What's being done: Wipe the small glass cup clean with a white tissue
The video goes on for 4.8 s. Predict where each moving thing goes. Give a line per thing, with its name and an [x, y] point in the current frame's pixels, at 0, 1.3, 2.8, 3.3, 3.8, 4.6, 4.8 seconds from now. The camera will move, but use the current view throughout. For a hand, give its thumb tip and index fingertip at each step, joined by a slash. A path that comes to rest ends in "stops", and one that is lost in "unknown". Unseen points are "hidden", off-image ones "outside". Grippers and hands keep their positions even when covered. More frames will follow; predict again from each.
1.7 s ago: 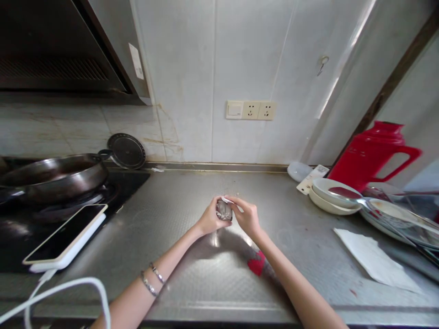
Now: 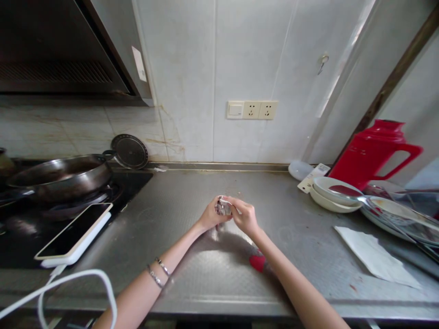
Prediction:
small folded white tissue: [226, 201] [225, 198] [229, 199] [233, 194] [220, 207] [229, 199] [231, 198]
left hand: [232, 217]/[228, 200] [230, 215]/[225, 199] [235, 213]/[229, 201] [233, 210]/[226, 200] [228, 209]/[223, 202] [230, 203]/[230, 202] [230, 203]/[229, 202]
right hand: [231, 206]/[221, 201] [228, 201]/[221, 198] [234, 201]/[226, 198] [238, 199]/[228, 194] [230, 213]/[217, 207] [233, 204]/[227, 199] [236, 201]/[230, 202]

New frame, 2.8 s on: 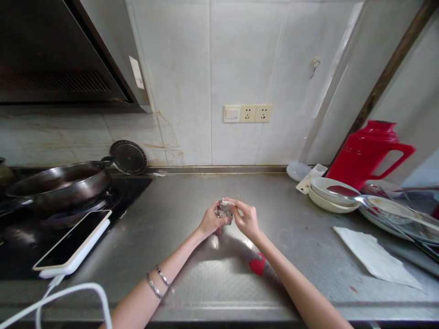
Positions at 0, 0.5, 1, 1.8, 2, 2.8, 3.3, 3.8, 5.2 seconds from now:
small folded white tissue: [227, 203] [230, 199] [217, 211] [226, 203] [229, 202] [225, 195] [231, 193] [231, 196] [236, 193]
left hand: [233, 217]/[228, 205] [232, 214]/[224, 205] [226, 213]/[221, 206] [228, 208]/[228, 206] [227, 207]/[227, 206] [222, 202]/[229, 208] [233, 229]/[218, 190] [231, 227]/[225, 199] [229, 224]/[226, 200]
right hand: [231, 205]/[224, 203] [236, 203]/[226, 198] [227, 217]/[215, 212] [231, 208]/[224, 203] [233, 206]/[227, 206] [221, 222]/[223, 194] [223, 210]/[224, 199] [232, 199]/[233, 210] [237, 199]/[233, 204]

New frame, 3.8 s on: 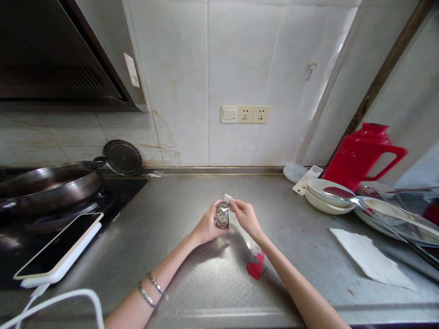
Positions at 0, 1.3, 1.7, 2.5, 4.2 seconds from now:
small folded white tissue: [228, 198] [233, 196] [228, 202] [217, 215] [226, 208]
left hand: [228, 230]/[222, 201] [226, 227]/[223, 202] [228, 229]/[226, 202] [230, 223]/[225, 211] [229, 220]/[223, 212]
right hand: [230, 201]/[230, 212] [235, 201]/[230, 206] [231, 206]/[223, 202] [227, 222]/[213, 212] [233, 214]/[221, 206]

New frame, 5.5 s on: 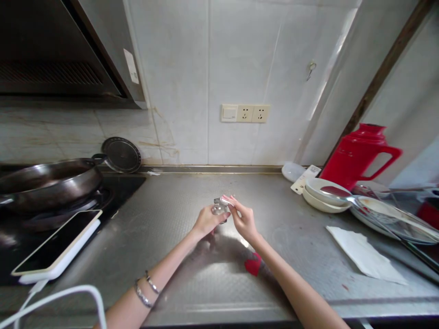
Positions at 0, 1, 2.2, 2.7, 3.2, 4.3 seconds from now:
small clear glass cup: [219, 207] [219, 209] [222, 212] [225, 214] [221, 211] [217, 206]
small folded white tissue: [225, 201] [221, 197] [222, 204] [230, 193] [218, 212] [217, 211]
left hand: [229, 213]/[224, 217] [224, 204]/[223, 218] [228, 224]/[223, 202] [230, 227]/[223, 202] [227, 221]/[222, 203] [227, 215]/[220, 205]
right hand: [231, 207]/[222, 200] [219, 222]/[219, 196] [228, 208]/[219, 202] [234, 200]/[226, 198] [226, 214]/[215, 207] [224, 216]/[213, 208]

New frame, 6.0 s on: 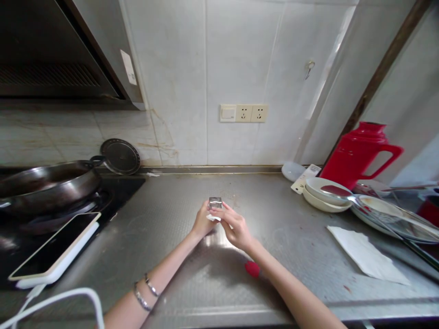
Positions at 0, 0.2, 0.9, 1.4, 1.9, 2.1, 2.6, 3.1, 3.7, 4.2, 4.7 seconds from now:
small folded white tissue: [213, 218] [231, 196] [219, 196] [222, 195] [226, 195] [222, 199] [224, 195] [211, 212] [215, 206] [218, 203] [207, 220]
left hand: [225, 216]/[218, 206] [229, 216]/[222, 209] [225, 217]/[225, 210] [227, 227]/[218, 196] [231, 227]/[220, 200] [230, 224]/[220, 200] [227, 224]/[219, 200] [228, 222]/[220, 201] [229, 221]/[219, 203] [228, 219]/[220, 205] [222, 215]/[215, 205]
right hand: [223, 219]/[211, 213] [233, 204]/[225, 197] [215, 223]/[218, 196] [222, 207]/[218, 198] [230, 200]/[223, 203] [228, 204]/[220, 198] [231, 201]/[224, 198] [221, 215]/[210, 211] [225, 210]/[214, 204] [227, 211]/[216, 203] [219, 220]/[208, 217]

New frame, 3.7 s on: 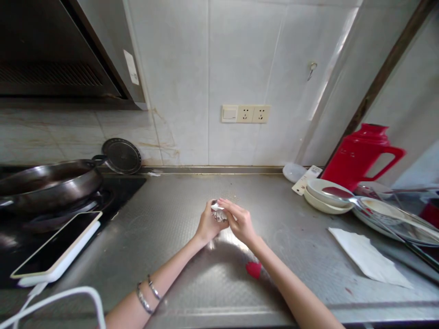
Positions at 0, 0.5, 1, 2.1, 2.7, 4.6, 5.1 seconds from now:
small folded white tissue: [217, 207] [219, 203] [209, 220] [220, 200] [226, 191] [224, 202] [220, 205]
left hand: [231, 221]/[221, 203] [229, 220]/[222, 205] [223, 215]/[216, 205] [231, 214]/[227, 210] [226, 214]/[223, 200] [230, 219]/[219, 203] [228, 218]/[219, 204]
right hand: [226, 211]/[216, 204] [228, 211]/[218, 203] [221, 221]/[209, 217] [228, 204]/[222, 198] [220, 216]/[223, 192] [231, 206]/[223, 207] [225, 212]/[215, 205]

